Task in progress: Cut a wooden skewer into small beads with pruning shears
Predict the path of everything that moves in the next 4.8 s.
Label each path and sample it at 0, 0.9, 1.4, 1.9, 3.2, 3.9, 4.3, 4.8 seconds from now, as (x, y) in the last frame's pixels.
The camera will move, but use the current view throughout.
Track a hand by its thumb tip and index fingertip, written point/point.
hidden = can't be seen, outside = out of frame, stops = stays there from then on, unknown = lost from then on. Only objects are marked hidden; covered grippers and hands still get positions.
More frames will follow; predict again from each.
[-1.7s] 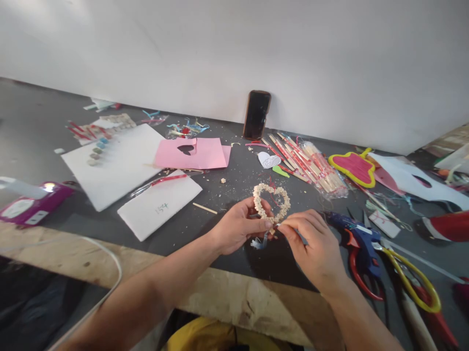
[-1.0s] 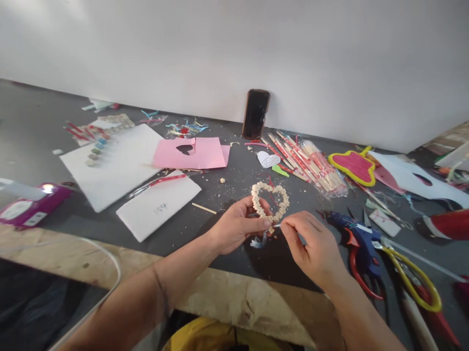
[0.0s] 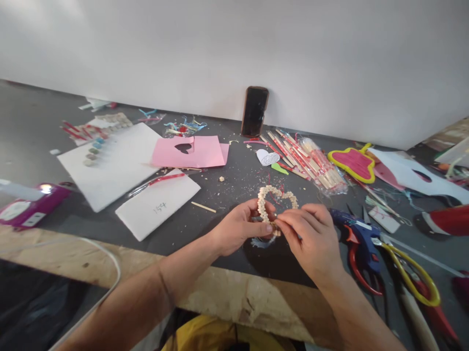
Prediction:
heart-shaped wooden bead ornament: (277, 204) (274, 201) (268, 191) (281, 207) (270, 196) (277, 203) (275, 201) (268, 194)
light blue tassel with bead: (262, 242) (262, 239) (271, 230) hidden (265, 233) (262, 244) (262, 243) (267, 232)
left hand: (277, 228)/(274, 211) (277, 225)/(270, 212) (268, 215)/(263, 198) (277, 231)/(272, 213) (270, 218)/(264, 208) (274, 226)/(270, 216) (277, 224)/(269, 213) (269, 213)/(264, 204)
right hand: (281, 220)/(279, 219) (283, 221)/(280, 220) (290, 217)/(285, 219) (284, 220)/(281, 217) (296, 210)/(292, 207) (281, 219)/(276, 218) (284, 220)/(278, 212) (267, 221)/(271, 217)

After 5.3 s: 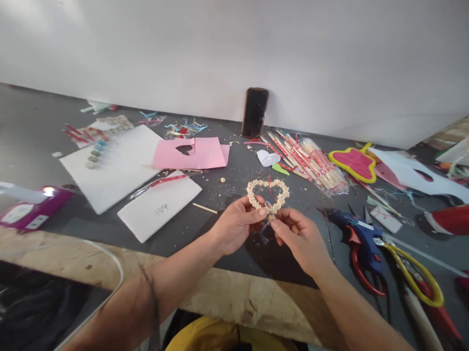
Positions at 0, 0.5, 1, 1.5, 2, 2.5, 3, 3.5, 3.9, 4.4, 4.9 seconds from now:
heart-shaped wooden bead ornament: (268, 197) (267, 197) (268, 196) (269, 196) (268, 194) (260, 187) (259, 200) stops
light blue tassel with bead: (265, 232) (265, 234) (269, 241) (273, 246) (272, 242) (284, 241) (292, 238) (282, 245) (276, 238) (278, 262) (281, 276)
left hand: (268, 211)/(263, 203) (268, 213)/(263, 204) (270, 213)/(264, 205) (270, 215)/(265, 206) (269, 214)/(264, 204) (263, 206)/(257, 199) (258, 215)/(255, 203) (275, 224)/(286, 211) (272, 237)/(276, 240) (268, 259)/(270, 266) (275, 267)/(277, 271)
right hand: (271, 220)/(272, 221) (272, 220)/(270, 225) (272, 220)/(268, 226) (271, 222)/(268, 228) (272, 221)/(268, 229) (281, 216)/(275, 221) (290, 218)/(286, 214) (278, 229)/(273, 223) (280, 241)/(273, 233) (284, 271)/(276, 260) (290, 279)/(275, 256)

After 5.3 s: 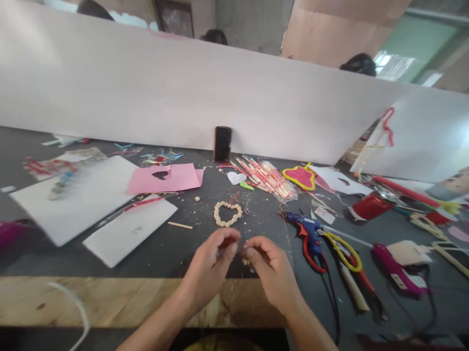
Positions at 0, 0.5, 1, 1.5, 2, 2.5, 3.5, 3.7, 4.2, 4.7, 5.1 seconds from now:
heart-shaped wooden bead ornament: (228, 213) (228, 213) (228, 213) (228, 213) (228, 213) (230, 210) (232, 210) (235, 206) (230, 201) (237, 204) (235, 207)
light blue tassel with bead: (244, 260) (238, 256) (238, 257) (242, 255) (228, 256) (229, 254) (230, 246) (230, 242) stops
left hand: (236, 244)/(241, 240) (236, 247)/(239, 262) (235, 250)/(239, 265) (237, 257)/(239, 268) (226, 239)/(231, 239) (225, 224)/(226, 219) (221, 208)/(218, 206) (221, 204)/(223, 215) (228, 212)/(225, 210) (233, 218)/(231, 216) (235, 221)/(231, 218)
right hand: (246, 250)/(241, 252) (241, 247)/(235, 243) (242, 252)/(241, 259) (246, 249)/(243, 256) (241, 236)/(241, 243) (236, 241)/(237, 249) (237, 222)/(234, 224) (240, 221)/(236, 222) (240, 223)/(235, 222) (241, 218)/(235, 216) (241, 220)/(233, 217)

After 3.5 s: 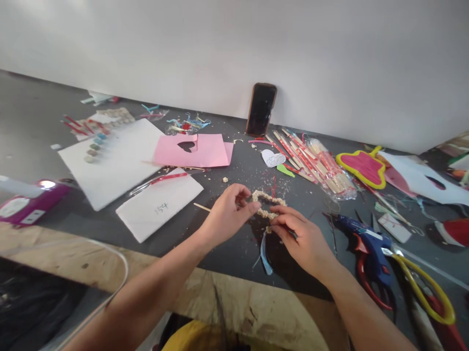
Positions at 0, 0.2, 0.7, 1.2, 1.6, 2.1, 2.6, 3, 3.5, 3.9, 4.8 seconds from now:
heart-shaped wooden bead ornament: (268, 205) (274, 202) (268, 195) (278, 201) (276, 204) (271, 196) (283, 201) (286, 201) (276, 201) (273, 200) (281, 209)
light blue tassel with bead: (265, 253) (267, 251) (266, 251) (268, 251) (266, 252) (263, 241) (266, 249) (268, 249) (267, 251) (264, 251) (265, 255)
left hand: (258, 204)/(253, 199) (260, 202)/(259, 212) (269, 214)/(264, 209) (277, 227)/(272, 220) (280, 232)/(271, 223) (274, 221)/(265, 206) (281, 229)/(274, 211) (277, 224)/(270, 208) (276, 226)/(268, 209) (277, 226)/(267, 213) (277, 234)/(273, 224)
right hand: (277, 225)/(272, 226) (281, 226)/(276, 226) (283, 231)/(277, 229) (285, 224)/(278, 220) (284, 226)/(275, 221) (301, 220)/(302, 207) (295, 217)/(290, 225) (296, 216)/(291, 221) (288, 224)/(282, 227) (283, 230)/(278, 229) (280, 229)/(277, 225)

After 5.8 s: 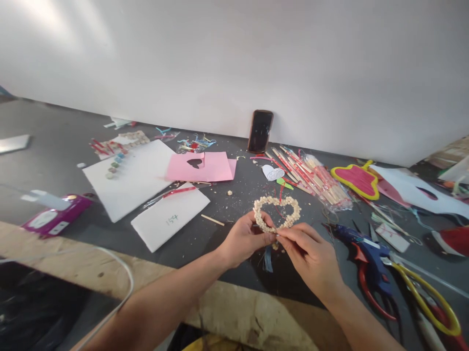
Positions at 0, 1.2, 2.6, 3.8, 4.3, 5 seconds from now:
heart-shaped wooden bead ornament: (277, 214) (283, 219) (292, 235) (285, 225) (287, 224) (280, 215)
light blue tassel with bead: (268, 258) (267, 261) (270, 269) (269, 264) (269, 264) (269, 257)
left hand: (279, 236)/(270, 225) (282, 243)/(274, 232) (281, 258)/(286, 237) (281, 249)/(274, 229) (281, 246)/(273, 230) (278, 238)/(268, 222)
right hand: (283, 239)/(277, 233) (287, 234)/(282, 233) (287, 250)/(279, 243) (283, 244)/(281, 242) (282, 242)/(282, 247) (279, 234)/(277, 241)

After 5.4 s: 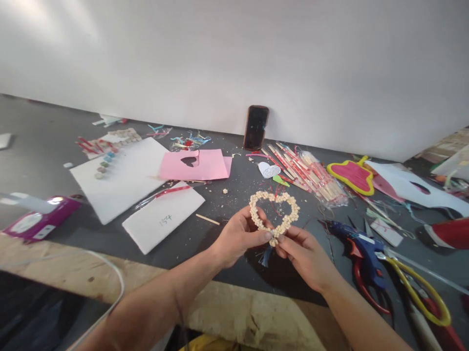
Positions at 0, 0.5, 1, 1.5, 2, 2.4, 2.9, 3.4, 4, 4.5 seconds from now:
heart-shaped wooden bead ornament: (274, 213) (263, 204) (266, 208) (267, 209) (254, 207) (253, 219) (247, 217) stops
light blue tassel with bead: (267, 254) (265, 252) (270, 253) (268, 255) (263, 258) (264, 273) (260, 267) (257, 269) (257, 274) (256, 274)
blue hot glue gun: (361, 244) (361, 244) (361, 244) (361, 244) (365, 250) (362, 246) (345, 255) (321, 268) (303, 261) (301, 260)
left hand: (272, 234)/(264, 219) (266, 224)/(260, 210) (270, 230)/(264, 214) (270, 231)/(266, 215) (257, 231)/(255, 217) (259, 246)/(255, 230) (253, 241)/(250, 226) (247, 243)/(245, 225) stops
right hand: (277, 234)/(275, 243) (277, 239)/(268, 234) (281, 232)/(275, 235) (281, 237)/(279, 241) (373, 272)/(378, 267) (364, 260)/(373, 261) unknown

